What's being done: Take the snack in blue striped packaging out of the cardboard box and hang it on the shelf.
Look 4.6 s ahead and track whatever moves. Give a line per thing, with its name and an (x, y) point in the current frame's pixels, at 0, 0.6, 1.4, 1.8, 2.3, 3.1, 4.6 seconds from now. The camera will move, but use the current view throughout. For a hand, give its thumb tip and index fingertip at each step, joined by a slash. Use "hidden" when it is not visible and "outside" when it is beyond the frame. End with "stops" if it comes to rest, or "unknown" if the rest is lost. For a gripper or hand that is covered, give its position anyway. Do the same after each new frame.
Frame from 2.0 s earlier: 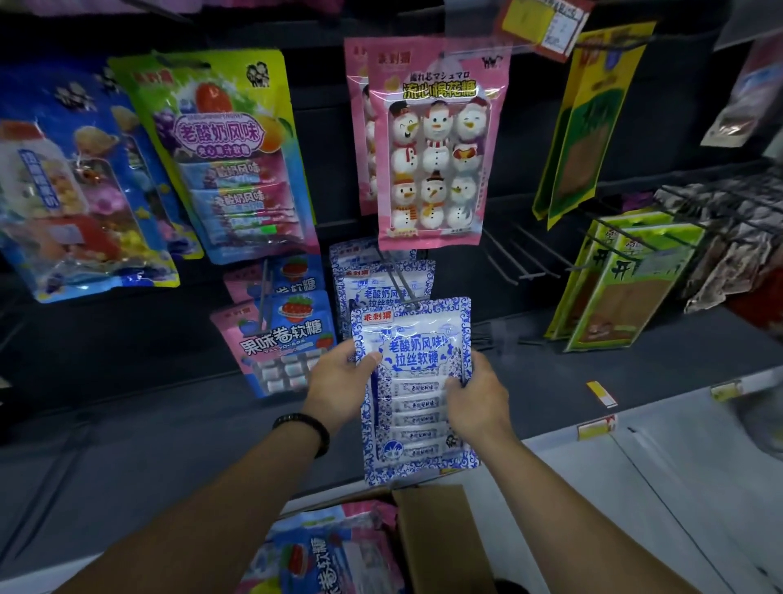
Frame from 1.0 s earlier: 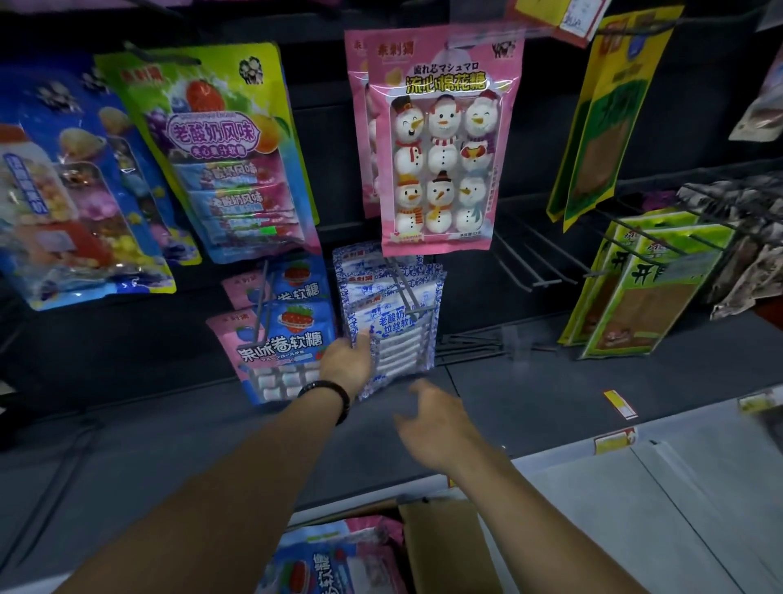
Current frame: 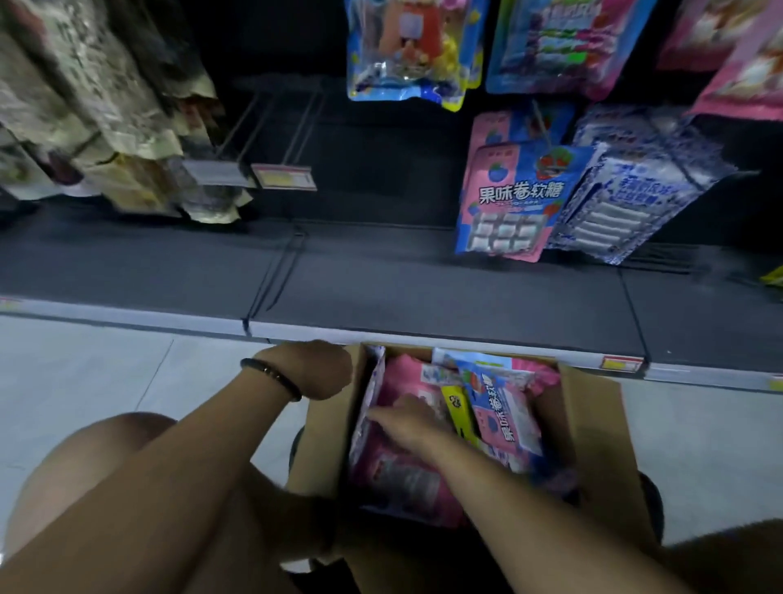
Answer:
blue and white patterned snack packet: (367, 410) (361, 419) (474, 286) (513, 308) (579, 297) (677, 266) (662, 223)
left hand: (345, 367)/(336, 379) (342, 355)/(345, 359) (432, 267)/(435, 259) (478, 290)/(481, 262) (554, 247)/(565, 250) (690, 179)/(633, 210) (607, 219)/(574, 238)
right hand: (363, 414)/(382, 431) (372, 412)/(371, 424) (537, 344)/(519, 334) (566, 293)/(573, 274) (638, 270)/(653, 250) (718, 243)/outside (625, 330)/(627, 332)

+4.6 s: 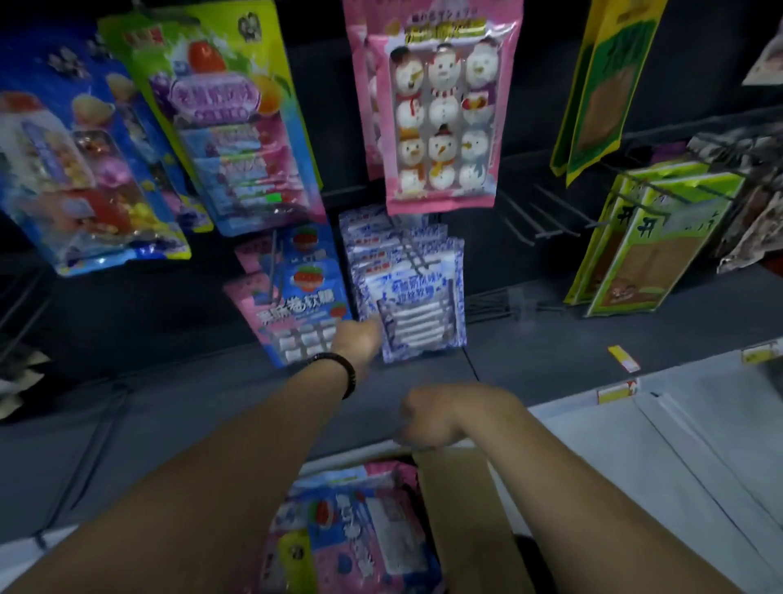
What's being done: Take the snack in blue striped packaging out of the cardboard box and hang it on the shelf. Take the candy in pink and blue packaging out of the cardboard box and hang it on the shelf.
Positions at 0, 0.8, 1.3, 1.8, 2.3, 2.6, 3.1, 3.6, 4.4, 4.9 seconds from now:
pink and blue strawberry candy packet: (357, 529) (350, 533) (351, 525) (302, 456) (284, 449) (290, 445) (294, 362) (296, 345) (299, 314) (296, 308)
left hand: (374, 314)/(363, 334) (225, 582)/(231, 561) outside/(225, 577) (251, 590)/(244, 468) (219, 474)/(200, 432) (204, 423)/(216, 419) (228, 336)/(240, 340) (239, 313)/(248, 322) (249, 292)/(261, 301) (254, 385)/(239, 393)
right hand: (397, 433)/(411, 427) outside/(343, 556) (346, 554)/(348, 542) (324, 415)/(319, 420) (302, 379)/(283, 383) (293, 354)/(304, 369) (309, 306)/(325, 331) (314, 294)/(322, 315) (317, 301)/(312, 278) (336, 399)/(330, 409)

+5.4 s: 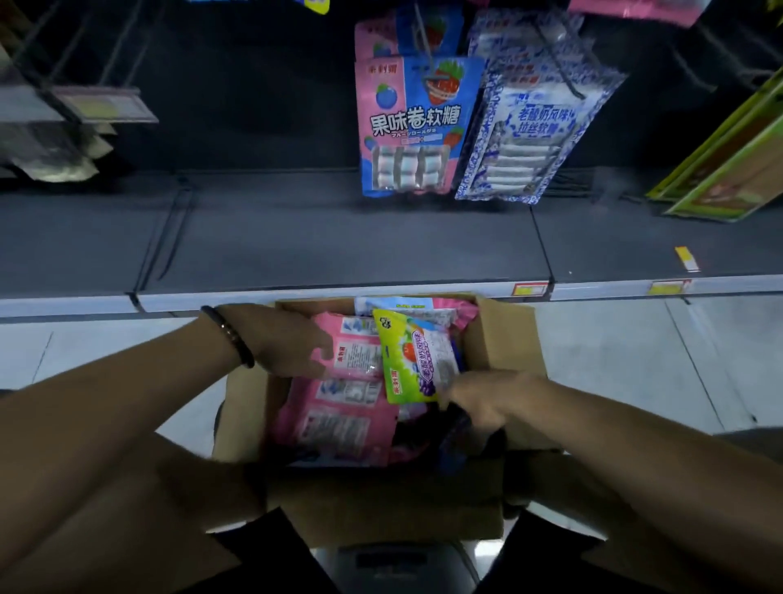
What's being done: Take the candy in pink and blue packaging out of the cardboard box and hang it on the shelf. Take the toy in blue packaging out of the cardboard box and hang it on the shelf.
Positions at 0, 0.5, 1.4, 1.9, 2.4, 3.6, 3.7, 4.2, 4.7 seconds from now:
pink and blue strawberry candy packet: (455, 438) (454, 384) (413, 238) (420, 204) (426, 156) (418, 136) stops
left hand: (328, 373)/(327, 359) (362, 355)/(363, 334) (384, 218)/(392, 222) (378, 139)/(383, 147) (382, 93)/(391, 99) (377, 101)/(370, 101) (367, 142)/(356, 128) (378, 274)/(365, 273) (375, 277)/(367, 278)
right hand: (475, 455)/(451, 415) (459, 340)/(457, 342) (474, 200)/(477, 213) (476, 144)/(481, 178) (482, 84)/(483, 133) (451, 239)/(446, 247) (454, 266)/(448, 274) (450, 309)/(455, 290) (453, 291)/(450, 295)

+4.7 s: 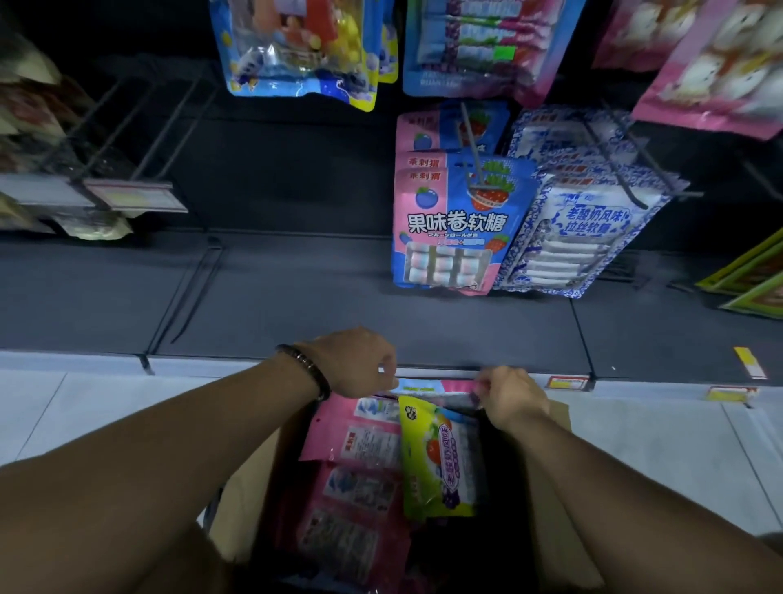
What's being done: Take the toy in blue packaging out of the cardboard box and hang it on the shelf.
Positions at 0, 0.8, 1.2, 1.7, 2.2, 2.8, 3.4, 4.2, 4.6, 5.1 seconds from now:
light blue cartoon toy packet: (432, 388) (406, 334) (410, 359) (428, 325) (628, 94) hidden hidden hidden hidden hidden
left hand: (398, 377)/(390, 374) (429, 321)/(440, 348) (402, 365)/(396, 323) (406, 327)/(396, 288) (551, 39)/(530, 36) unknown
right hand: (483, 386)/(479, 389) (419, 448)/(422, 431) (480, 359)/(487, 309) (496, 323)/(515, 265) (742, 116)/outside unknown

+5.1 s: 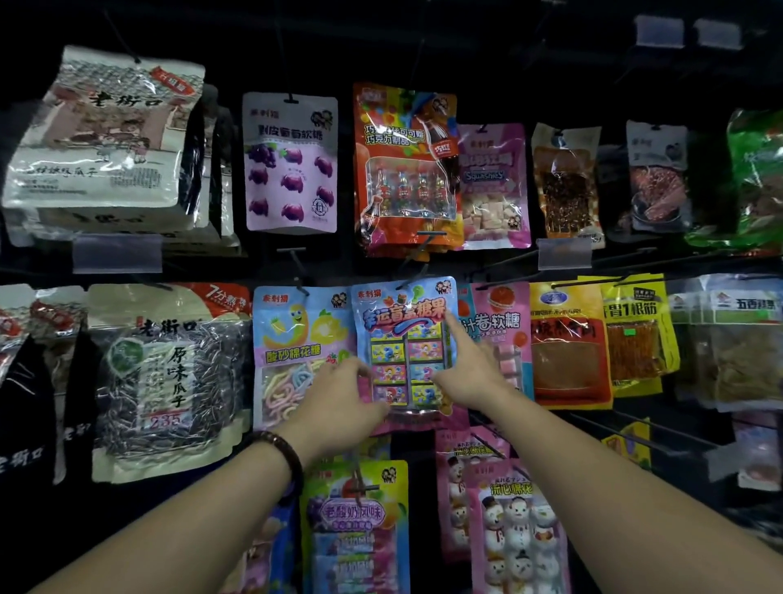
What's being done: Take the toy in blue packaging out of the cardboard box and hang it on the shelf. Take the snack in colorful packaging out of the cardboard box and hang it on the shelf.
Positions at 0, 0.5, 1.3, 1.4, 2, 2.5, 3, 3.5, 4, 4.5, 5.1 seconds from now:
colorful green fruit snack packet: hidden hidden outside outside outside outside outside outside outside (362, 592) (357, 572)
left hand: (393, 400)/(375, 370) outside outside outside outside outside outside outside outside/(322, 533) outside/(320, 502) outside
right hand: (437, 376)/(447, 304) (413, 516)/(413, 479) outside outside outside outside outside outside outside/(429, 541) outside/(411, 513) outside/(406, 590)

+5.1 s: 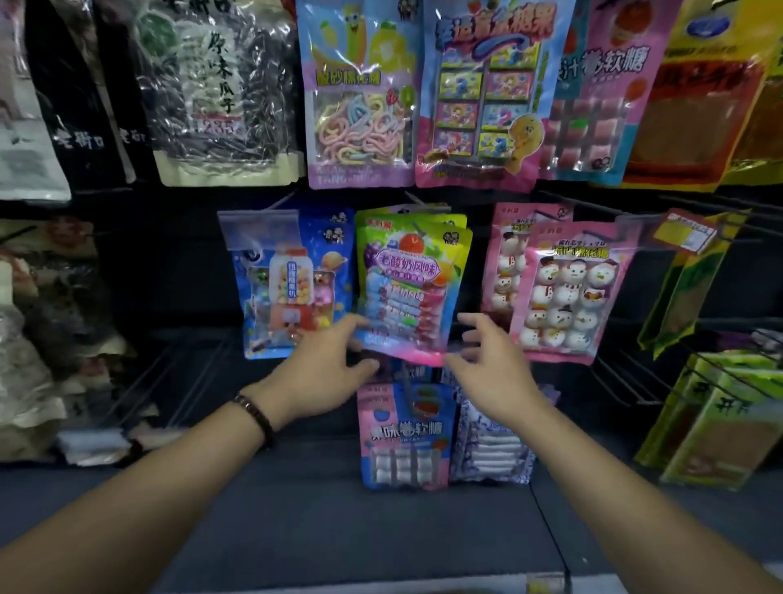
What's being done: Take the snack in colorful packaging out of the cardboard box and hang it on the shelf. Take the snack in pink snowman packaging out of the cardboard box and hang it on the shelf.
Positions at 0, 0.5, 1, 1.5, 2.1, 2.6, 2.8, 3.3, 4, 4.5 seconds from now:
pink snowman marshmallow packet: outside outside outside outside (342, 591) (407, 549) (472, 479) (627, 360) (644, 335) (651, 331)
left hand: (376, 360)/(376, 320) outside outside outside outside/(333, 584) (380, 544)/(387, 525) (433, 469)/(439, 456) (571, 326)/(577, 322) (589, 290)/(592, 293) (594, 275)/(589, 296)
right hand: (445, 352)/(457, 314) outside outside outside (424, 585)/outside (452, 578)/(453, 541) (507, 503)/(507, 457) (633, 398)/(670, 352) (643, 368)/(672, 332) (656, 372)/(685, 339)

